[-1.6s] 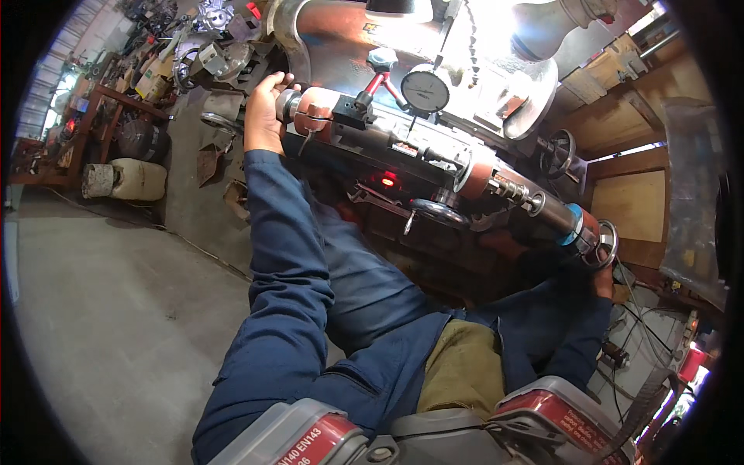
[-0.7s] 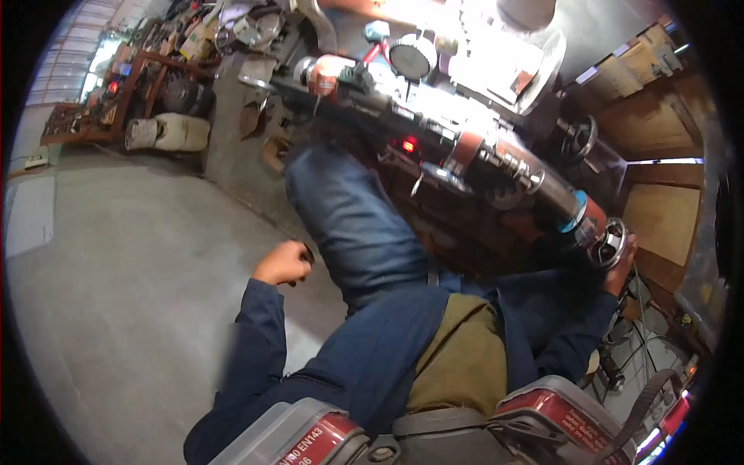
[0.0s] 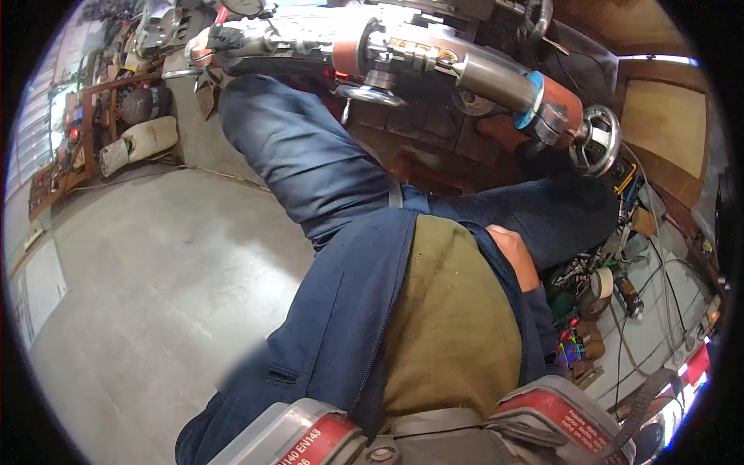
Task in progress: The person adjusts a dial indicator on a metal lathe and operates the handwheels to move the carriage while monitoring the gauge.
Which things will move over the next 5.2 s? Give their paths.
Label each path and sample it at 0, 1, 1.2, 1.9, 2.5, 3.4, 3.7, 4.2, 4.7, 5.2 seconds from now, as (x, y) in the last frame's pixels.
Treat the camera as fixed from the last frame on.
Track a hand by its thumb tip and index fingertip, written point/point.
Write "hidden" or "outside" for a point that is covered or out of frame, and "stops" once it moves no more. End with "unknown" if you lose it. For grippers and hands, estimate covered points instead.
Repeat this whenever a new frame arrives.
chrome spoked spindle handwheel: (598, 141) (598, 141) (598, 141) (598, 141) (598, 141) (598, 141) (598, 141) (610, 142) (616, 146) (616, 148)
round knurled steel knob: (194, 51) (194, 51) (194, 51) (194, 51) (194, 51) (194, 51) (194, 51) (216, 38) stops
left hand: (323, 273)/(320, 265) (323, 270)/(320, 267) (321, 272)/(319, 270) (327, 274)/(318, 273) (325, 265)/(317, 267) (328, 253)/(324, 246) (317, 245)/(320, 236) (190, 23)/(199, 19) (200, 21)/(211, 24) (205, 17)/(215, 23)
right hand: (485, 245)/(481, 237) (420, 223)/(406, 208) (413, 223)/(395, 212) (444, 233)/(445, 223) (440, 225)/(432, 224) (477, 247)/(478, 237) (586, 189)/(588, 176) (614, 134)/(619, 121) (630, 176)/(624, 169) (618, 142)/(616, 137)

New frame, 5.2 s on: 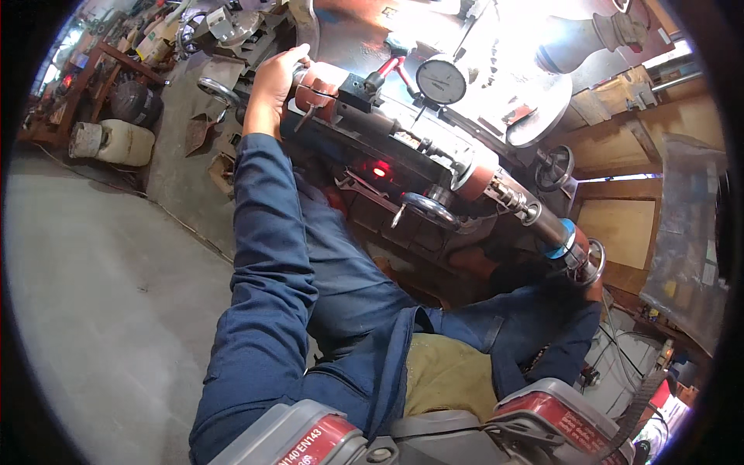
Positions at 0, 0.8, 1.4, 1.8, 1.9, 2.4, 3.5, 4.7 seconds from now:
left hand: (306, 47)/(311, 61) (304, 53)/(311, 69) (293, 63)/(304, 67) (307, 84)/(300, 63) (371, 119)/(369, 100) (395, 126)/(397, 111) (300, 58)/(310, 67) (274, 54)/(286, 53)
right hand: (587, 258)/(584, 254) (607, 231)/(615, 219) (432, 158)/(448, 136) (434, 156)/(448, 141) (434, 157)/(449, 142) (435, 158)/(449, 142) (498, 180)/(515, 147) (597, 254)/(593, 245)

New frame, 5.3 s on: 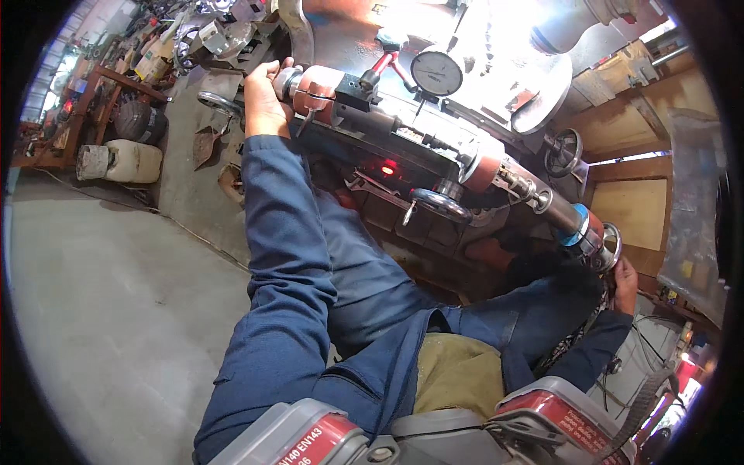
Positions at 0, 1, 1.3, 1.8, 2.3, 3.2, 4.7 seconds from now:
round knurled steel knob: (287, 84) (257, 84) (258, 78) hidden hidden hidden (296, 87)
thin steel rod: hidden hidden hidden hidden hidden (547, 391) (324, 44)
left hand: (274, 62)/(284, 61) (286, 68)/(296, 72) (262, 61)/(271, 57) (270, 57)/(278, 65) (246, 45)/(253, 50) (292, 31)/(294, 35) (297, 56)/(311, 66)
right hand: (616, 259)/(608, 258) (544, 340)/(546, 344) (555, 363)/(555, 366) (552, 367)/(555, 368) (581, 357)/(586, 360) (551, 387)/(548, 388) (343, 49)/(351, 29)

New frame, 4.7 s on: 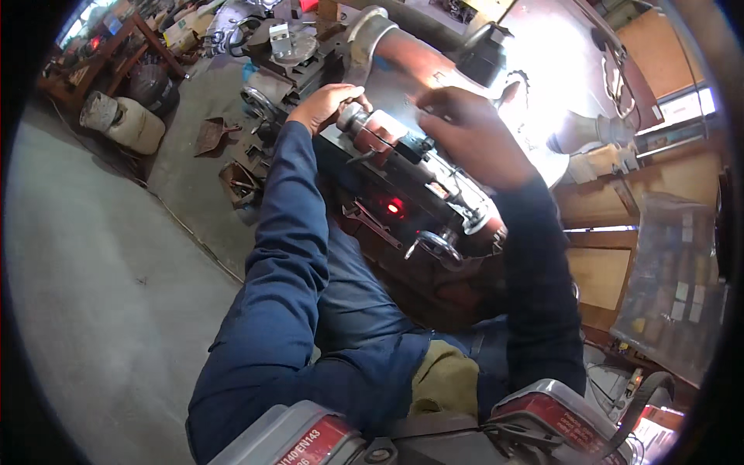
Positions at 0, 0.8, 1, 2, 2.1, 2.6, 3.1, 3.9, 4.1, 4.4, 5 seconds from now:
thin steel rod: (416, 106) (376, 86) (378, 89) (361, 55) (353, 60) (354, 61) (358, 57) (327, 55) (346, 62) (348, 62) hidden
left hand: (362, 91)/(368, 103) (375, 97)/(389, 94) (377, 96)/(387, 96) (372, 101)/(377, 100) (371, 99)/(379, 99) (363, 103)/(375, 100) (367, 95)/(378, 95) (361, 69)/(367, 70) (359, 66)/(364, 69) (358, 67)/(361, 71) (351, 67)/(352, 76)
right hand: (433, 119)/(437, 101) (371, 89)/(372, 93) (379, 85)/(381, 85) (352, 58)/(364, 61) (350, 59)/(362, 63) (354, 55)/(361, 66) (356, 59)/(369, 65) (571, 315)/(575, 309) (556, 312)/(562, 303) (558, 323)/(560, 318) (572, 301)/(570, 297)

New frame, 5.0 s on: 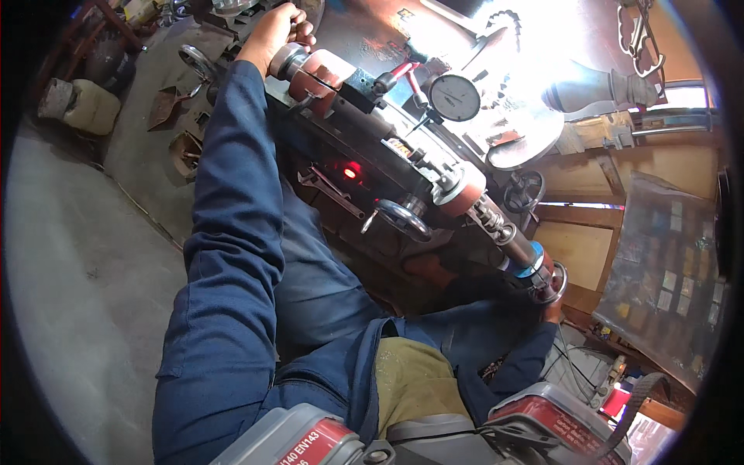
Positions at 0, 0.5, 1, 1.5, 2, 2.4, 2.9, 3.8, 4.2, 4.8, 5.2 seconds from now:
chrome spoked spindle handwheel: (552, 282) (554, 288) (555, 287) (555, 283) (553, 287) (541, 280) (534, 277) (539, 277) (538, 277) (554, 283) (554, 283)
thin steel rod: hidden hidden hidden hidden hidden (353, 74) (388, 74) (200, 68) (198, 77) (448, 304) (543, 339)
left hand: (293, 12)/(294, 21) (295, 10)/(297, 20) (295, 9)/(306, 12) (294, 7)/(308, 12) (276, 4)/(285, 10) (395, 104)/(378, 96) (402, 121)/(396, 116) (279, 46)/(273, 84) (276, 52)/(274, 84) (444, 281)/(438, 271) (442, 265)/(439, 259)
right hand: (553, 278)/(551, 273) (562, 270)/(553, 271) (563, 274)/(554, 273) (553, 269)/(546, 268) (550, 293)/(546, 289) (539, 280)/(534, 275) (523, 296)/(522, 286) (541, 289)/(536, 285) (541, 286)/(536, 282) (530, 316)/(544, 304) (537, 330)/(529, 324)

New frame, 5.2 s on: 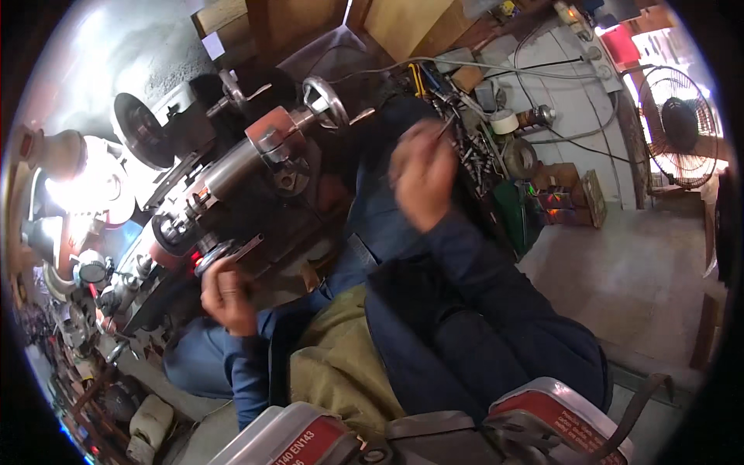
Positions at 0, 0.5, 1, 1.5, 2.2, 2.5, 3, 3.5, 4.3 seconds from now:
left hand: (229, 272)/(233, 264) (148, 284)/(157, 274) (147, 280)/(161, 265) (154, 271)/(163, 254) (164, 249)/(161, 243) (165, 248)/(168, 250) (160, 260)/(157, 229) (164, 256)/(159, 229) (165, 253)/(165, 222)
right hand: (417, 138)/(410, 140) (500, 145)/(509, 146) (346, 78)/(356, 74) (356, 70)/(372, 55) (346, 66)/(359, 56) (345, 66)/(358, 58) (337, 69)/(350, 61) (339, 69)/(352, 61) (351, 63)/(367, 56)

